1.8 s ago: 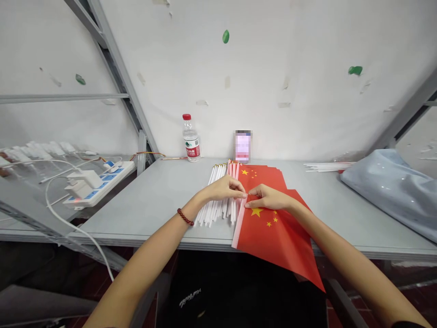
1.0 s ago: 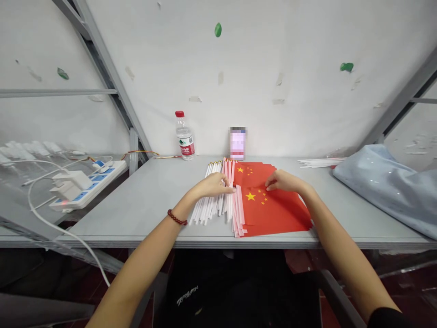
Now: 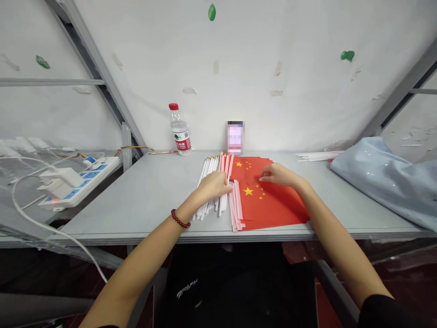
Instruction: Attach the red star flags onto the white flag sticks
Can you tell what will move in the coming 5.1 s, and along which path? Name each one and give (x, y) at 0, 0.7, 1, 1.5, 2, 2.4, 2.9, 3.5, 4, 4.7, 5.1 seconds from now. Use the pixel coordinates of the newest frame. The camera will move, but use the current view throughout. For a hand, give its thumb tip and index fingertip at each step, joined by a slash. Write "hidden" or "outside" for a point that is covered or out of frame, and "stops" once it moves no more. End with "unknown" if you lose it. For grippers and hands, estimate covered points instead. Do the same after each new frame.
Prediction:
red flag with yellow stars: (251, 169) (252, 170) (265, 168) (302, 154) (294, 166) (269, 198) (281, 221) (284, 220) (272, 212) (268, 201) (269, 206)
white flag stick: hidden (235, 172) (263, 158) (288, 146) (265, 151) (249, 173) (235, 179) (209, 179) hidden hidden hidden
left hand: (229, 189)/(225, 187) (231, 182)/(227, 185) (246, 179)/(238, 182) (239, 174)/(240, 170) (232, 169)/(238, 161) (242, 199)/(253, 176) (238, 175)/(238, 176) (211, 174)/(214, 167) (225, 168)/(224, 171) (233, 178)/(230, 183) (229, 185)/(213, 181)
right hand: (262, 179)/(262, 181) (259, 169)/(259, 165) (279, 143)/(282, 135) (333, 128)/(329, 131) (300, 137)/(302, 145) (253, 167)/(254, 174) (248, 205)/(262, 199) (252, 203)/(267, 194) (244, 191)/(262, 187) (264, 179)/(266, 183) (266, 185)/(267, 187)

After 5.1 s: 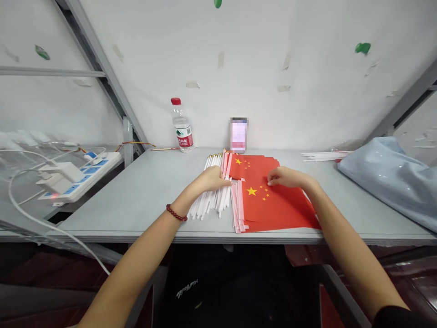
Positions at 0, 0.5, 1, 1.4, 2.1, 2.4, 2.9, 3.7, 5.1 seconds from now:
red flag with yellow stars: (253, 167) (255, 166) (253, 155) (266, 167) (298, 168) (287, 180) (282, 204) (303, 226) (269, 201)
white flag stick: hidden hidden (233, 156) (257, 161) (269, 157) (265, 163) (258, 164) (207, 141) hidden
left hand: (232, 184)/(216, 179) (230, 180)/(220, 182) (233, 163)/(228, 170) (246, 173)/(241, 175) (239, 181)/(246, 173) (238, 189)/(249, 175) (246, 206)/(260, 185) (218, 148)/(214, 145) (238, 178)/(235, 174)
right hand: (271, 184)/(272, 187) (267, 183)/(268, 186) (265, 177)/(265, 176) (281, 146)/(283, 138) (303, 139)/(305, 145) (292, 146)/(295, 153) (256, 169)/(261, 177) (262, 206)/(276, 200) (256, 179)/(256, 179)

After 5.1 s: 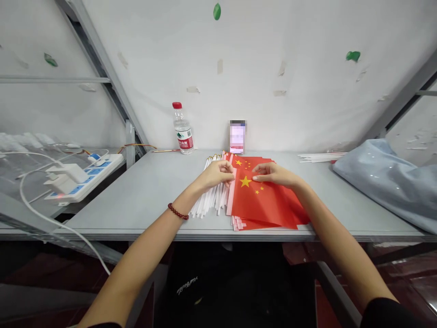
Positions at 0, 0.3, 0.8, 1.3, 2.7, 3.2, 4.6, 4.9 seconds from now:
red flag with yellow stars: (250, 163) (250, 163) (250, 163) (250, 169) (291, 166) (278, 177) (302, 231) (300, 230)
white flag stick: hidden hidden hidden (233, 171) (264, 160) (257, 164) (212, 163) (209, 177)
left hand: (236, 179)/(233, 175) (229, 178)/(219, 180) (230, 189)/(217, 190) (232, 179)/(225, 183) (238, 170)/(241, 165) (237, 187)/(247, 170) (217, 165)/(216, 165) (216, 175)/(218, 176)
right hand: (253, 180)/(253, 179) (267, 178)/(270, 180) (263, 173)/(267, 177) (264, 165)/(264, 165) (295, 144)/(301, 151) (281, 151)/(285, 158) (261, 212)/(270, 210) (258, 207)/(272, 204)

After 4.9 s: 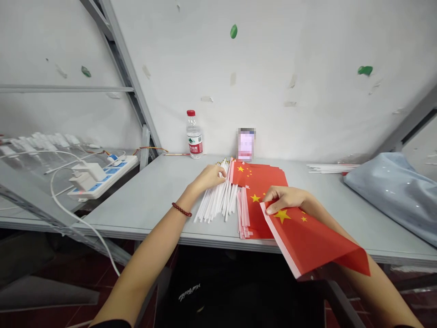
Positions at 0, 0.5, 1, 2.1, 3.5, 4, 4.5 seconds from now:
red flag with yellow stars: (313, 241) (283, 226) (285, 206) (280, 216) stops
red flag with yellow stars: (259, 175) (259, 175) (259, 175) (257, 175) (291, 184) (300, 177) (281, 193)
white flag stick: hidden hidden hidden (238, 173) (274, 174) (281, 172) (271, 169)
left hand: (225, 180)/(226, 181) (254, 193)/(247, 198) (242, 186)/(232, 190) (238, 179)/(232, 184) (249, 189)/(252, 183) (249, 195)/(252, 188) (253, 201)/(247, 196)
right hand: (267, 215)/(280, 213) (252, 197)/(270, 197) (274, 185)/(277, 187) (271, 170)/(271, 169) (306, 150)/(309, 159) (310, 153)/(316, 160) (276, 164)/(278, 172)

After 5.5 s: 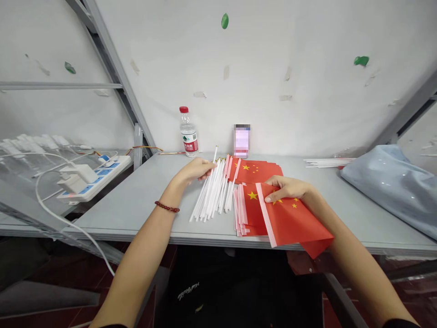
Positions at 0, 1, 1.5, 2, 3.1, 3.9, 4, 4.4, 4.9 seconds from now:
red flag with yellow stars: (294, 219) (253, 200) (246, 207) stops
red flag with yellow stars: (259, 171) (259, 171) (259, 171) (256, 171) (289, 184) (296, 238) (296, 239) (294, 229) (291, 223)
white flag stick: hidden hidden hidden (237, 173) (263, 160) (243, 185) (223, 155) (207, 182) (205, 181)
left hand: (217, 168)/(208, 173) (241, 179)/(229, 185) (236, 187)/(224, 185) (236, 180)/(230, 182) (235, 167)/(243, 164) (243, 168)/(242, 161) (231, 159)/(226, 155) (214, 174)/(214, 173) unknown
right hand: (266, 202)/(273, 204) (261, 179)/(264, 182) (269, 190)/(269, 192) (269, 167)/(269, 162) (290, 155)/(292, 160) (257, 222)/(270, 215) (258, 227)/(271, 219) (260, 215)/(275, 207) (258, 207)/(273, 203)

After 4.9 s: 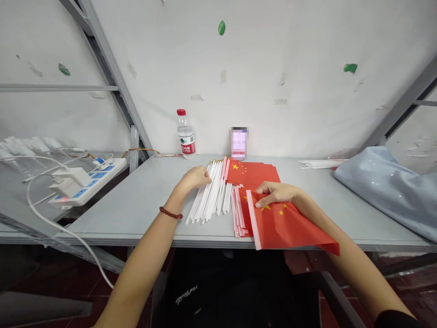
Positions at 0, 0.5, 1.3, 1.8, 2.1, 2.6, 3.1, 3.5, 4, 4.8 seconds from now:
red flag with yellow stars: (288, 223) (281, 216) (284, 212) (284, 215) (282, 215) (277, 219) (269, 206) (275, 210) stops
white flag stick: (203, 183) (201, 182) (196, 189) hidden hidden hidden hidden hidden hidden hidden
right hand: (256, 208)/(271, 204) (253, 195)/(266, 194) (264, 186)/(267, 189) (262, 188)/(265, 191) (261, 187)/(263, 191) (253, 189)/(255, 193) (269, 187)/(271, 187) (275, 183)/(273, 185) (275, 175)/(273, 178) (253, 195)/(254, 192)

